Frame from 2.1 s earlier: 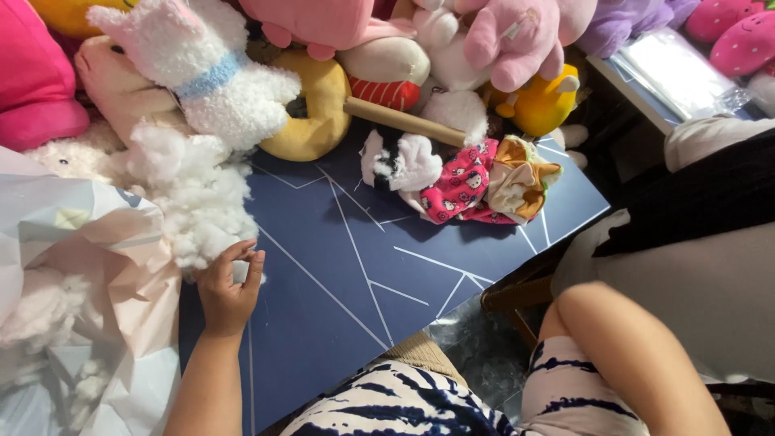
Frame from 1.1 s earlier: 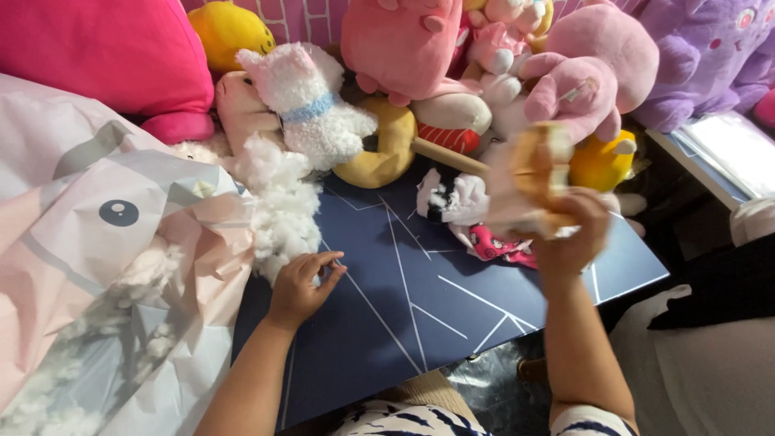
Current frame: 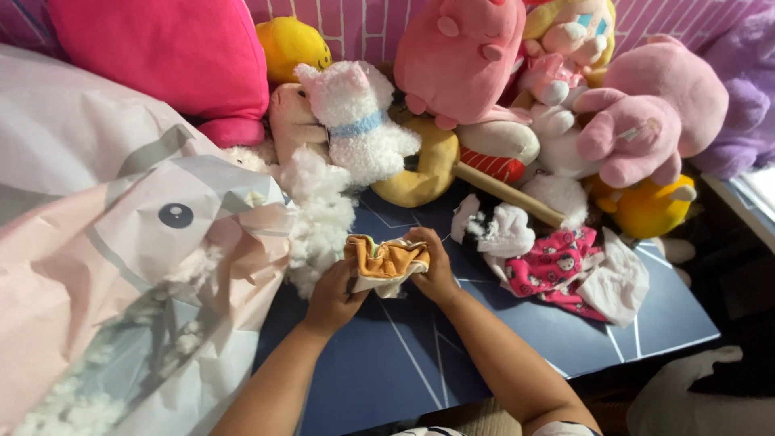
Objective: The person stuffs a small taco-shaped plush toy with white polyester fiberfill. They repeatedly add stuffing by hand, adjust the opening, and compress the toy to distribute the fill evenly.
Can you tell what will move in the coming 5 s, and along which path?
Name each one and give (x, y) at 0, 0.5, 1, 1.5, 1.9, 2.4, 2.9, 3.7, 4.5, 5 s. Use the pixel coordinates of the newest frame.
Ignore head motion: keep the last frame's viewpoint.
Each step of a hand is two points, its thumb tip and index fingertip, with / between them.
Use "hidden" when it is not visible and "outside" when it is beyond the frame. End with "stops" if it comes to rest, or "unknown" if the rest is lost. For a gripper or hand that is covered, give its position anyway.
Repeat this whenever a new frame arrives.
left hand: (374, 281)/(367, 256) (371, 284)/(364, 268) (367, 282)/(356, 253) (362, 269)/(363, 256) (354, 274)/(356, 248) (362, 280)/(362, 261) (369, 279)/(360, 280) (381, 278)/(377, 262) (382, 269)/(382, 261) (370, 266)/(370, 254)
right hand: (402, 261)/(414, 228) (403, 267)/(424, 239) (407, 278)/(427, 236) (404, 251)/(411, 238) (429, 232)/(439, 221) (396, 282)/(401, 257) (410, 263)/(418, 244) (424, 253)/(433, 242) (403, 260)/(401, 252) (393, 277)/(394, 251)

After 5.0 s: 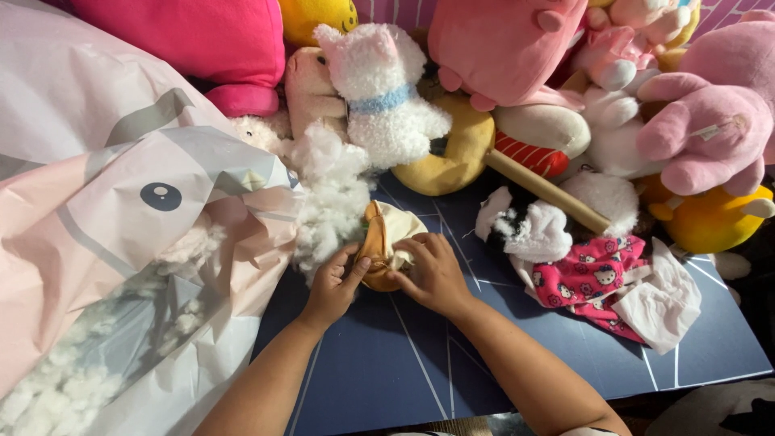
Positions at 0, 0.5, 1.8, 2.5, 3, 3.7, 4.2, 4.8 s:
taco-shaped plush toy: (390, 245) (381, 254) (388, 303) (394, 297) (383, 299) (387, 275) (371, 305) (360, 304)
left hand: (367, 257)/(370, 244) (363, 268)/(351, 240) (368, 289)/(373, 288) (368, 266)/(380, 262) (358, 290)/(363, 293) (358, 269)/(359, 264) (335, 278)/(354, 276) (333, 285)/(339, 285)
right hand: (390, 272)/(394, 244) (391, 270)/(398, 267) (403, 275)/(388, 269) (400, 275)/(393, 277) (398, 265)/(389, 267) (406, 247)/(393, 251) (404, 273)/(402, 295) (384, 282)/(382, 280)

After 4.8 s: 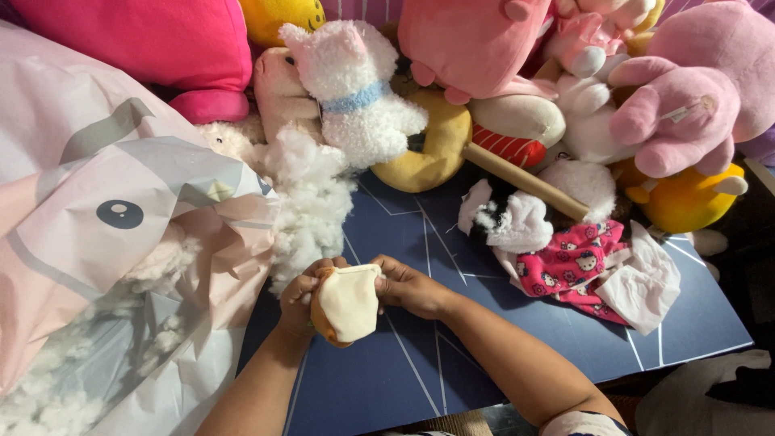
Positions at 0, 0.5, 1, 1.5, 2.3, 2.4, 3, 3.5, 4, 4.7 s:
taco-shaped plush toy: (346, 304) (373, 288) (344, 287) (362, 325) (377, 258) (379, 257) (372, 273) (362, 274) (368, 276) (364, 288)
left hand: (317, 287)/(324, 287) (344, 272)/(352, 271) (322, 257)/(331, 255) (356, 274)/(361, 283) (367, 284)/(359, 267) (369, 285)/(357, 271) (377, 290)/(359, 247) (350, 264)/(344, 253) (355, 267)/(351, 257) (347, 266)/(351, 259)
right hand: (370, 281)/(368, 279) (399, 254)/(398, 262) (378, 272)/(382, 275) (376, 326)/(387, 331) (383, 260)/(391, 246) (391, 256)/(398, 237) (380, 277)/(392, 273) (358, 292)/(354, 274) (397, 248)/(390, 254) (372, 275)/(375, 277)

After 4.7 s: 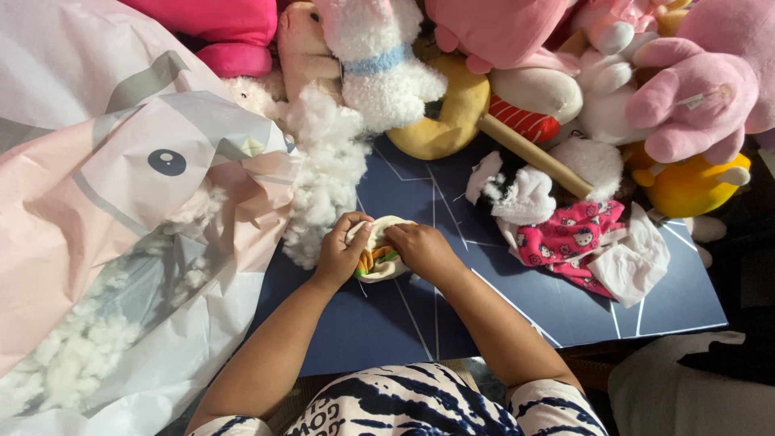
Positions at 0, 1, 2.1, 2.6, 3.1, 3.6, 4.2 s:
taco-shaped plush toy: (381, 249) (407, 223) (392, 244) (401, 246) (382, 250) (400, 254) (387, 264)
left hand: (366, 225)/(371, 219) (392, 236)/(397, 230) (385, 247)/(376, 221) (378, 239)/(380, 214) (363, 230)/(365, 212) (376, 241)/(381, 232) (367, 237)/(372, 235)
right hand: (391, 237)/(393, 239) (416, 231)/(421, 229) (390, 236)/(393, 235) (428, 287)/(423, 289) (379, 251)/(376, 245) (402, 216)/(403, 211) (390, 260)/(390, 256)

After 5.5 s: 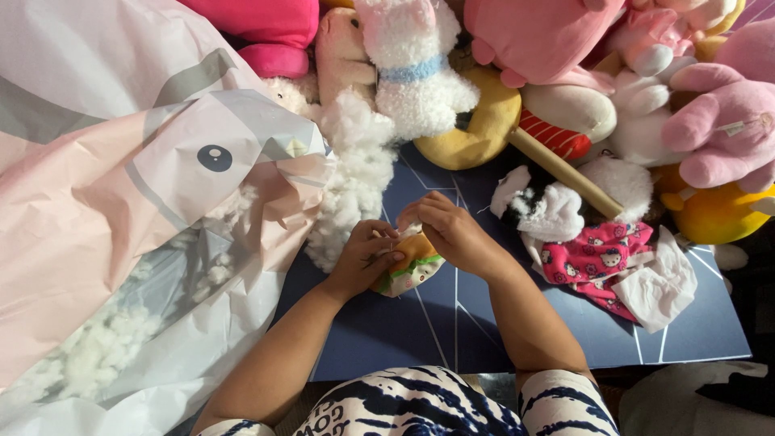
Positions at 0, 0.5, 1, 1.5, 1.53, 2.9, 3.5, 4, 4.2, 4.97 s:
taco-shaped plush toy: (409, 263) (404, 268) (410, 272) (406, 273) (407, 273) (399, 270) (391, 269) (401, 279) (402, 255) (398, 232)
left hand: (402, 253)/(400, 249) (403, 258)/(402, 254) (397, 254)/(383, 271) (394, 243)/(382, 261) (395, 243)/(382, 261) (389, 235)/(380, 252) (366, 231)/(372, 251) (383, 266)/(377, 269) (380, 239)/(375, 254) (315, 262)/(310, 240)
right hand: (422, 219)/(402, 229) (415, 254)/(393, 236) (395, 207)/(393, 198) (386, 221)/(385, 214) (386, 219)/(385, 213) (382, 212)/(381, 209) (402, 280)/(384, 251) (421, 292)/(399, 271) (405, 246)/(392, 223) (412, 220)/(400, 182)

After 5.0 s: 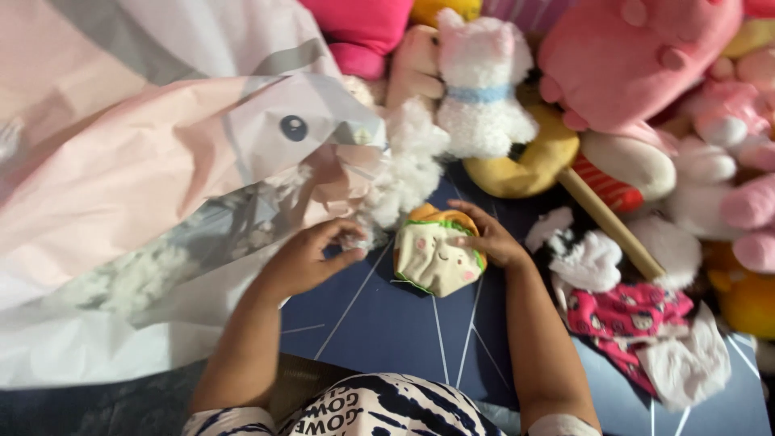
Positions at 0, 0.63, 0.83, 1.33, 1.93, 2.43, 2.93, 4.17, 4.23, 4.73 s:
taco-shaped plush toy: (438, 249) (437, 252) (435, 251) (444, 287) (446, 301) stops
handful of white fiberfill: hidden hidden hidden (237, 220) (370, 241) (485, 147) (488, 207) stops
small tuft of white fiberfill: hidden hidden hidden hidden hidden hidden hidden (351, 261) (351, 261) (395, 260)
left hand: (360, 254)/(361, 233) (221, 209)/(171, 174) (246, 220)/(200, 173) (272, 268)/(241, 211) (380, 246)/(387, 231) (492, 199)/(473, 162) (406, 263)/(416, 245) (331, 293)/(343, 260) (347, 306)/(351, 264) (386, 259)/(400, 247)
right hand: (456, 242)/(453, 203) (454, 242)/(451, 207) (452, 240)/(449, 206) (458, 279)/(439, 258) (453, 288)/(438, 274) (452, 290)/(437, 273) (453, 292)/(430, 271) stops

